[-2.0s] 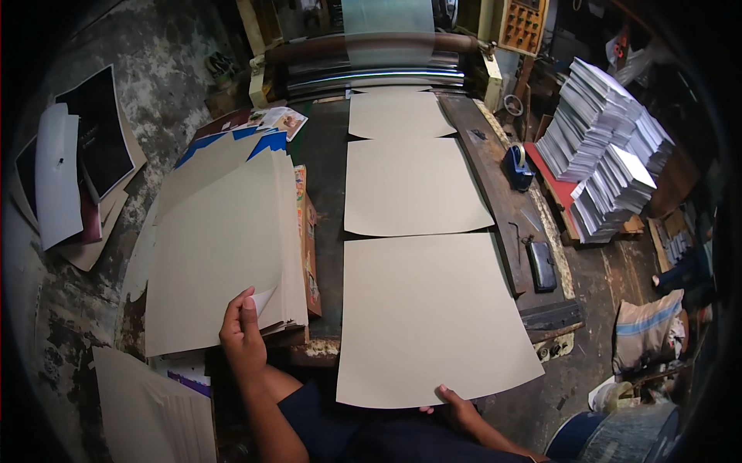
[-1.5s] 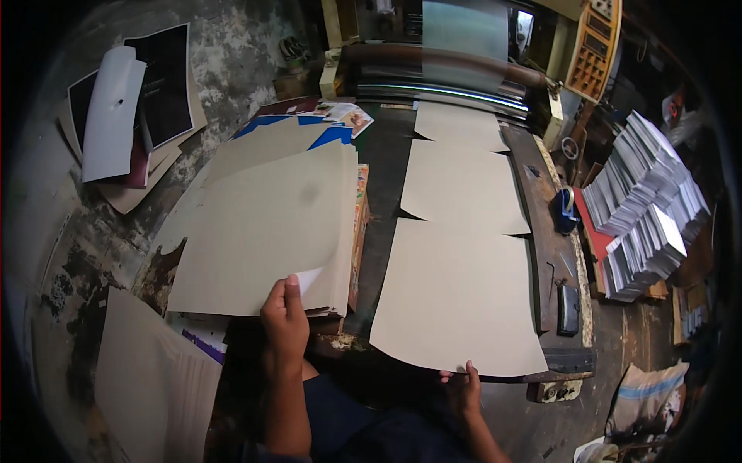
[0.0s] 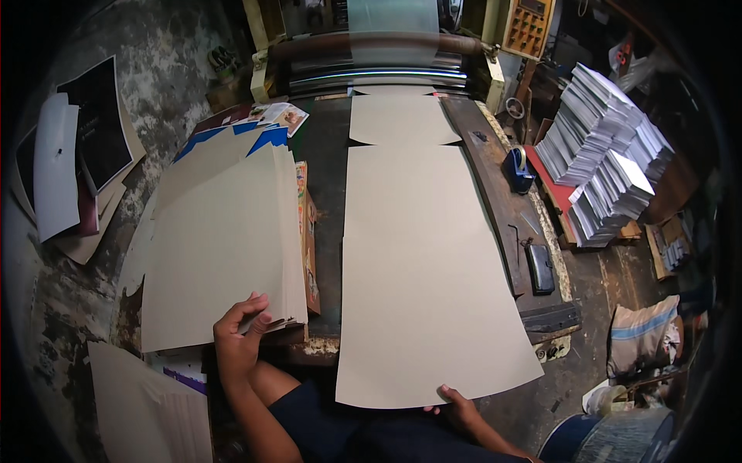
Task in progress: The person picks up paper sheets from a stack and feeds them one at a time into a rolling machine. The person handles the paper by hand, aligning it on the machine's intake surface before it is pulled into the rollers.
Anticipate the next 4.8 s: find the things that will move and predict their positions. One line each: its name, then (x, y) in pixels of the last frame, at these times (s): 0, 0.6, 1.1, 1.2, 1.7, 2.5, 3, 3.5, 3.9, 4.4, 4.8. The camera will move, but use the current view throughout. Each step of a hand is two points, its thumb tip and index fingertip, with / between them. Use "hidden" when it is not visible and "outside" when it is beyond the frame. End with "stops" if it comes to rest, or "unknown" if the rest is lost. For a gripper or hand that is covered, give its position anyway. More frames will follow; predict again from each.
beige paper sheet: (429, 318) (423, 290) (419, 106) stops
beige paper sheet: (217, 247) (209, 252) (212, 244) (282, 242) (365, 330) (412, 312) (438, 297) (437, 261) (427, 181) stops
beige paper sheet: hidden hidden hidden hidden (210, 257) (223, 252) (223, 251) (212, 244) (204, 240) (405, 272) (423, 318)
left hand: (271, 312)/(263, 306) (248, 299)/(255, 313) (247, 318)/(259, 327) (288, 338)/(291, 346) (298, 322)/(268, 302) (256, 298)/(242, 289) (256, 305)/(239, 300) (248, 316)/(250, 315) (215, 317)/(232, 322) (307, 349)/(285, 322) (270, 325)/(260, 311)
right hand: (443, 386)/(430, 389) (449, 346)/(430, 352) (458, 335)/(449, 328) (465, 329)/(451, 319) (455, 357)/(447, 362) (445, 386)/(431, 395) (444, 357)/(429, 363) (447, 305)/(430, 311) (443, 301)/(435, 299) (430, 331)/(420, 335) (425, 380)/(410, 384)

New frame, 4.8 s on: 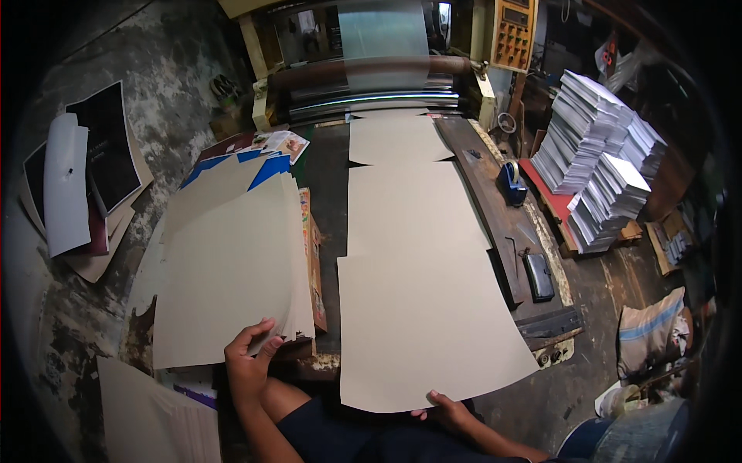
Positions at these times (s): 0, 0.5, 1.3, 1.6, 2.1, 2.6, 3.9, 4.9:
beige paper sheet: (427, 330) (429, 304) (386, 136) (386, 136) (386, 136) (386, 136) (386, 136) hidden
beige paper sheet: (223, 272) (223, 271) (234, 266) (229, 277) (237, 263) (394, 288) (388, 152) (388, 152)
beige paper sheet: hidden hidden hidden hidden hidden (225, 269) (298, 254) (416, 323)
left hand: (281, 338)/(271, 326) (256, 321)/(259, 317) (269, 324)/(265, 324) (271, 323)/(268, 323) (281, 346)/(282, 338) (315, 364)/(295, 334) (299, 355)/(303, 356) (548, 458)/(578, 408)
right hand: (432, 390)/(418, 396) (438, 359)/(419, 365) (402, 394)/(342, 378) outside (400, 338)/(381, 329) (430, 353)/(420, 359) (437, 302)/(412, 302) (438, 383)/(429, 393)

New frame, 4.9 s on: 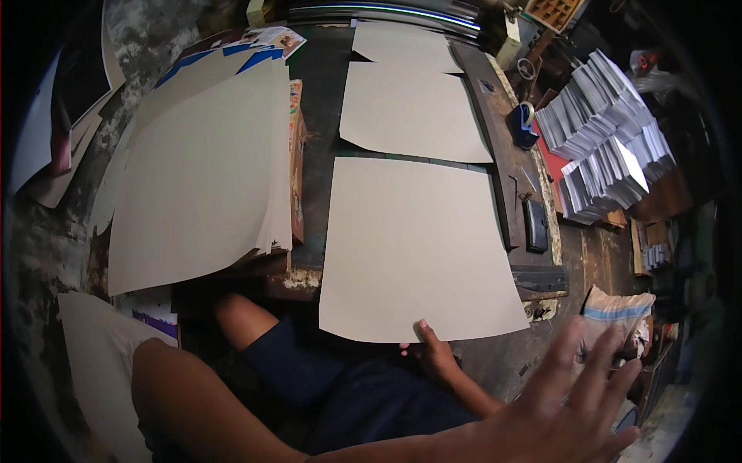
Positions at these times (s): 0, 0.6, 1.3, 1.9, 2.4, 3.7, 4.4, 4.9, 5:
beige paper sheet: (417, 247) (430, 190) (446, 98) (446, 98) (446, 98) (446, 98) (446, 98) hidden hidden
beige paper sheet: (197, 179) (202, 155) (282, 144) (417, 242) (421, 239) (433, 115) stops
beige paper sheet: hidden hidden hidden (199, 159) (201, 162) (471, 201) (460, 237) (455, 199) (452, 194)
beige paper sheet: hidden hidden hidden hidden hidden (221, 149) (204, 159) (196, 159) (188, 159)
left hand: (574, 441)/(627, 393) (256, 272)/(235, 213) (271, 283)/(268, 289) (256, 260)/(242, 232) (225, 230)/(232, 246) (296, 291)/(271, 244) (245, 253)/(236, 231) (225, 237)/(233, 244) (214, 235)/(226, 240)
right hand: (421, 318)/(408, 327) (430, 257)/(411, 265) (449, 241)/(425, 224) (423, 315)/(410, 321) (430, 317)/(406, 323) (427, 284)/(413, 287) (423, 330)/(404, 335) (432, 277)/(409, 283) (432, 271)/(410, 274)

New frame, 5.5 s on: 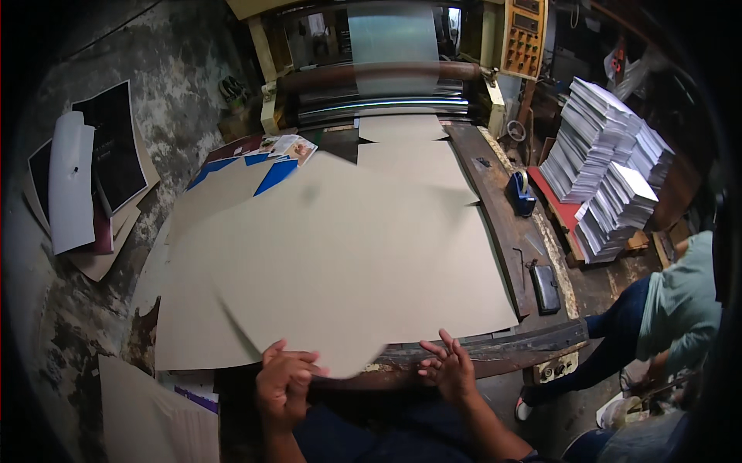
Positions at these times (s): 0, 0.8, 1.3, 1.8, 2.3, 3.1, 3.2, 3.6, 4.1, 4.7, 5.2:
beige paper sheet: (336, 266) (431, 340) (430, 329) (428, 292) (410, 225) stops
beige paper sheet: hidden (233, 278) (234, 276) (227, 270) (354, 297) (435, 344) (436, 344) (432, 329) (404, 221) stops
beige paper sheet: hidden hidden hidden hidden (236, 281) (236, 281) (236, 281) (233, 279) (217, 277) (210, 271) (215, 287)
left hand: (307, 372)/(314, 373) (288, 351)/(277, 336) (262, 336)/(265, 347) (231, 333)/(250, 338) (360, 404)/(355, 408) (300, 355)/(276, 332) (300, 355)/(275, 331) (300, 353)/(275, 334) (279, 340)/(268, 333) (257, 337)/(265, 348) (286, 353)/(268, 349)
right hand: (457, 343)/(440, 335) (444, 404)/(429, 410) (445, 395)/(429, 398) (451, 348)/(431, 355) (463, 346)/(440, 342) (445, 407)/(428, 412) (445, 408)/(427, 413) (444, 391)/(424, 398) (450, 366)/(432, 371) (269, 176)/(267, 186) (267, 203)/(280, 185)

